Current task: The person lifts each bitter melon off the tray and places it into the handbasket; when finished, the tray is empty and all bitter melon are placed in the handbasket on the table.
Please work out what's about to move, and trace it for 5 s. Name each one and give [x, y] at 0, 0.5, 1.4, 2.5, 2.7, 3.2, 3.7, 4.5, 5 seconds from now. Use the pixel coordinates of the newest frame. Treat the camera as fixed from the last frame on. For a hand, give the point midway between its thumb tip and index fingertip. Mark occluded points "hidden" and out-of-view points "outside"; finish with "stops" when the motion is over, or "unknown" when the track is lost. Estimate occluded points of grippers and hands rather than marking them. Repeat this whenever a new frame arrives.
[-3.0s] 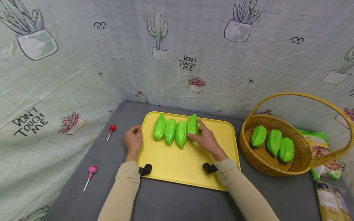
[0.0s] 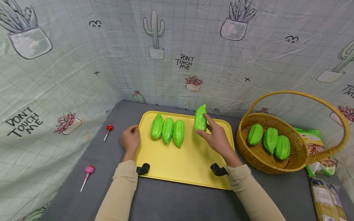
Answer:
green bitter melon: [200, 119] [205, 119] [217, 122] [228, 125] [231, 126] [241, 127] [247, 129] [262, 133] [273, 136]
right hand: [199, 122] [205, 123] [217, 124] [228, 128] [232, 129] [242, 131] [248, 132] [263, 135] [274, 137]

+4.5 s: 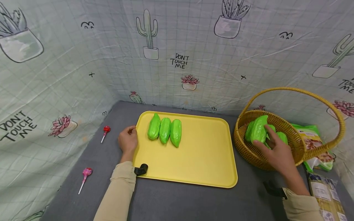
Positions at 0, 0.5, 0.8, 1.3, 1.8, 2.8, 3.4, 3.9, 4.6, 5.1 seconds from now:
green bitter melon: [259, 130] [270, 133] [279, 137] [282, 140] [280, 138] stops
right hand: [260, 133] [271, 135] [279, 137] [283, 138] [280, 136] [284, 135] [283, 130] [265, 127] [240, 123] [219, 122]

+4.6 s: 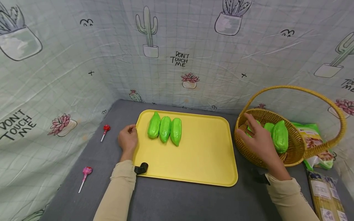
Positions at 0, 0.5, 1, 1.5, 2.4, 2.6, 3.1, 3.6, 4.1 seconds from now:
right hand: [240, 121] [219, 121] [205, 122] [188, 125] [173, 128] [172, 130] [171, 131] [173, 131] [174, 129]

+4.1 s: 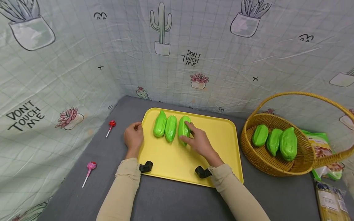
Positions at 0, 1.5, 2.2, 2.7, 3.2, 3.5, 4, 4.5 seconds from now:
green bitter melon: [184, 130] [209, 122] [228, 122] [238, 123] [247, 127] [253, 129] [258, 130] [255, 128]
right hand: [181, 129] [208, 122] [227, 122] [237, 123] [247, 126] [253, 127] [257, 128] [253, 126]

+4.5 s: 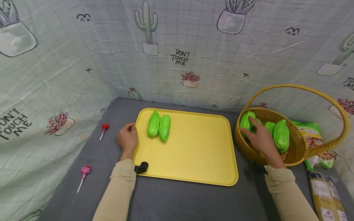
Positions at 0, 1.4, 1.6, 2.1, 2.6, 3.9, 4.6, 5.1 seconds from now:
right hand: [245, 122] [245, 121] [241, 119] [225, 118] [210, 117] [173, 129] [162, 131] [160, 130]

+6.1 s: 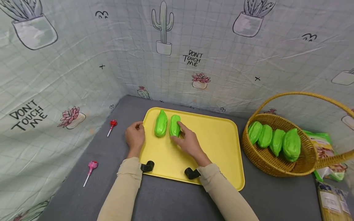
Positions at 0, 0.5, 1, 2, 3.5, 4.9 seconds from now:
green bitter melon: [175, 127] [176, 125] [182, 124] [207, 121] [238, 122] [271, 131]
right hand: [173, 128] [175, 127] [181, 126] [206, 125] [238, 126] [275, 135]

